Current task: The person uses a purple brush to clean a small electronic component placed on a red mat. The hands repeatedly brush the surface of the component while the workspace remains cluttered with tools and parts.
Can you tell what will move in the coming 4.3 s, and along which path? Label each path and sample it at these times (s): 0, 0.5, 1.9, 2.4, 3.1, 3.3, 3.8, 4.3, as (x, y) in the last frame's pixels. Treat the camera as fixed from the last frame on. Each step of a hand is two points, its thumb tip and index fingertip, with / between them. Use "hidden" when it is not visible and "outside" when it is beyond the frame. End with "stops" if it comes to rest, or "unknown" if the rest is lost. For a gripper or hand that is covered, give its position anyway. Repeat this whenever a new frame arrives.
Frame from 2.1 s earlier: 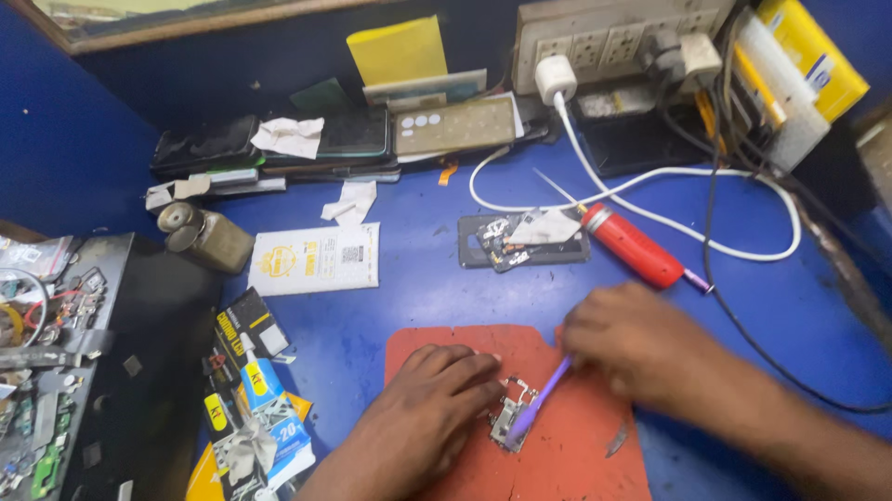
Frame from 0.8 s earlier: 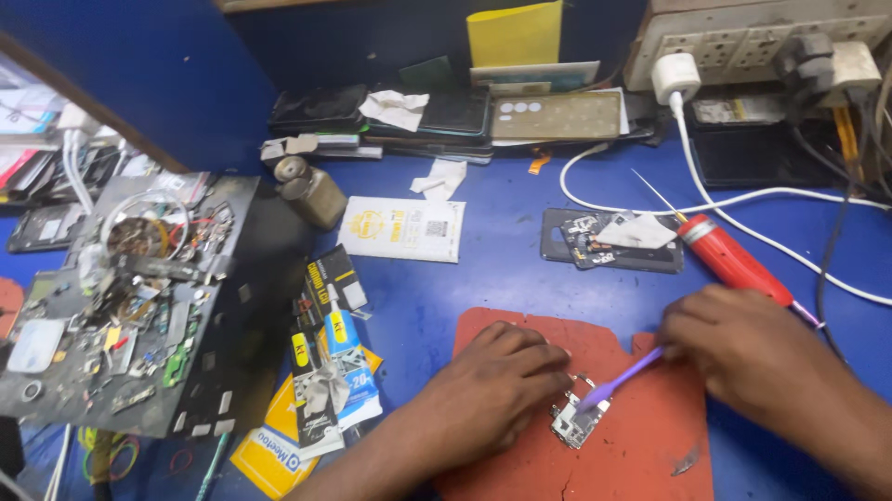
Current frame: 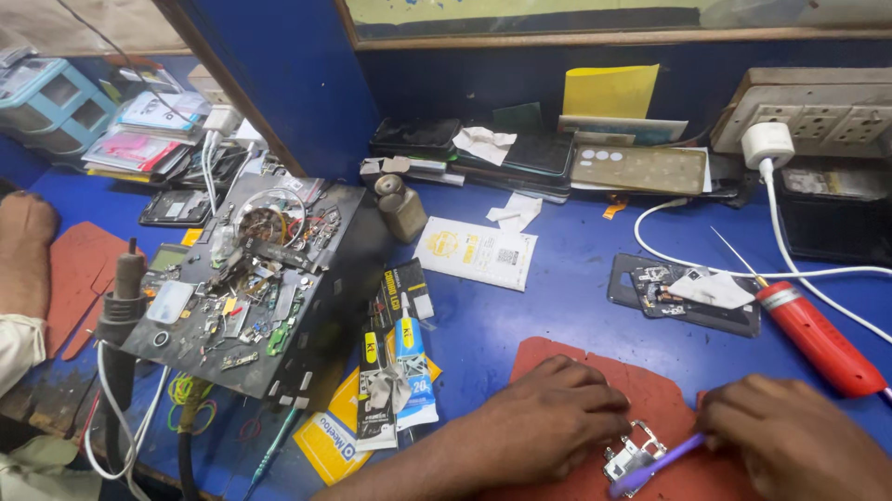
purple brush: (659, 463) (688, 432) (650, 469) (682, 429) (657, 463) (685, 435) (662, 468) (667, 449)
right hand: (757, 437)/(720, 426) (763, 426)/(740, 412) (744, 443)/(716, 431) (759, 421)/(734, 408) (759, 451)/(726, 433) (758, 432)/(734, 416) (759, 448)/(723, 432) (771, 440)/(726, 418)

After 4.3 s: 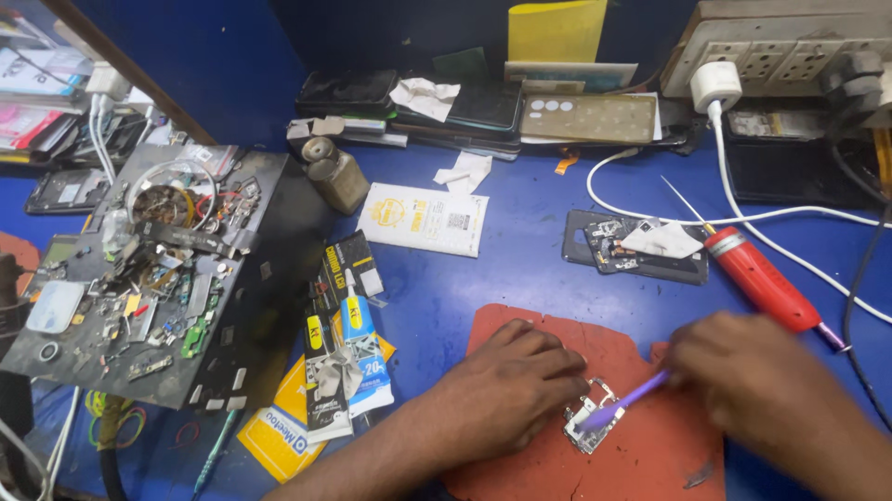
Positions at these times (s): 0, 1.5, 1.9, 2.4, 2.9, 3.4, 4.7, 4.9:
purple brush: (624, 401) (633, 387) (615, 420) (639, 388) (626, 403) (613, 421) (615, 422) (624, 398)
left hand: (555, 413)/(583, 393) (543, 409)/(582, 387) (548, 414)/(581, 394) (556, 416)/(584, 394) (547, 402)/(582, 381) stops
right hand: (718, 383)/(678, 366) (717, 379)/(687, 368) (704, 396)/(671, 375) (710, 364)/(694, 356) (702, 390)/(670, 372) (706, 395)/(679, 384) (705, 395)/(676, 382) (704, 378)/(680, 371)

